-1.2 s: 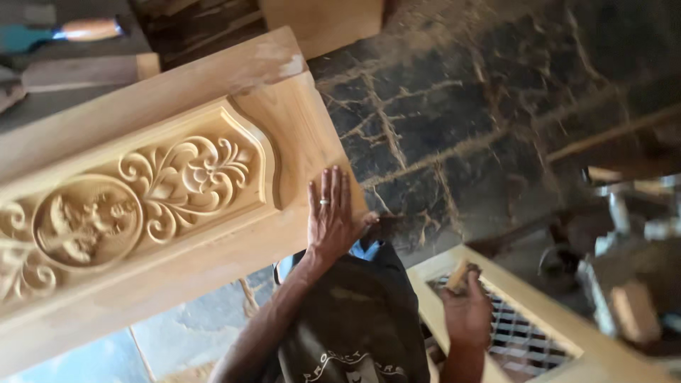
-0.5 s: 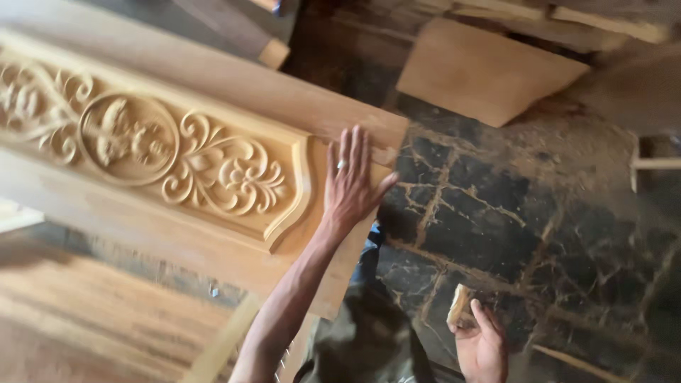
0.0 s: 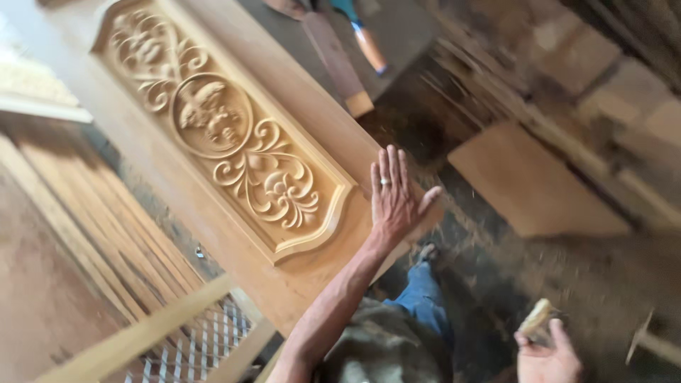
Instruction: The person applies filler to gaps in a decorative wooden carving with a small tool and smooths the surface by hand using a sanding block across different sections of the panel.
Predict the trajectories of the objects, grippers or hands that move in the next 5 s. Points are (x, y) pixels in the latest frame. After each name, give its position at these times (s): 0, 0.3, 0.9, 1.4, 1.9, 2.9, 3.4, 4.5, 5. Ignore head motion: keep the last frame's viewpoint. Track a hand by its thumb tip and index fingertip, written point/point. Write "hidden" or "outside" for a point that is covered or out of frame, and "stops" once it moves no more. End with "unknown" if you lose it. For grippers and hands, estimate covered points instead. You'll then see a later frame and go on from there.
small sanding block: (539, 320) (498, 228) (504, 122) (464, 135) (411, 69) outside outside (334, 149) (319, 181)
left hand: (440, 190)/(397, 150) (430, 151)/(380, 127) (399, 123)/(350, 117) (451, 170)/(398, 155) (436, 152)/(379, 142) (276, 46)/(237, 40) (275, 55)/(237, 41) (361, 345)/(352, 340) (305, 315)/(304, 309)
right hand: (555, 322)/(547, 311) (512, 221)/(503, 216) (511, 110)/(499, 118) (469, 129)/(460, 129) (414, 63)/(407, 66) outside outside (326, 137)/(317, 147) (318, 182)/(311, 180)

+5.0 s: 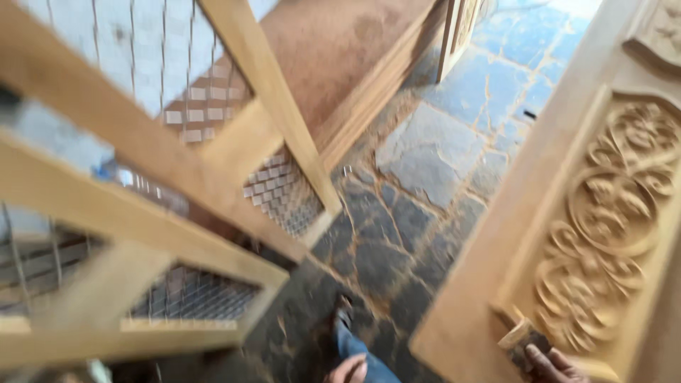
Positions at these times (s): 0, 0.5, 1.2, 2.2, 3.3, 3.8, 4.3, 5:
small sanding block: (525, 345) (406, 246) (456, 148) outside outside outside outside outside
left hand: (366, 350)/(365, 343) (330, 242)/(328, 247) (432, 110)/(429, 116) outside outside outside outside outside/(383, 5)
right hand: (525, 345)/(518, 332) (412, 246)/(410, 249) (460, 147)/(459, 150) outside/(664, 4) outside outside outside outside

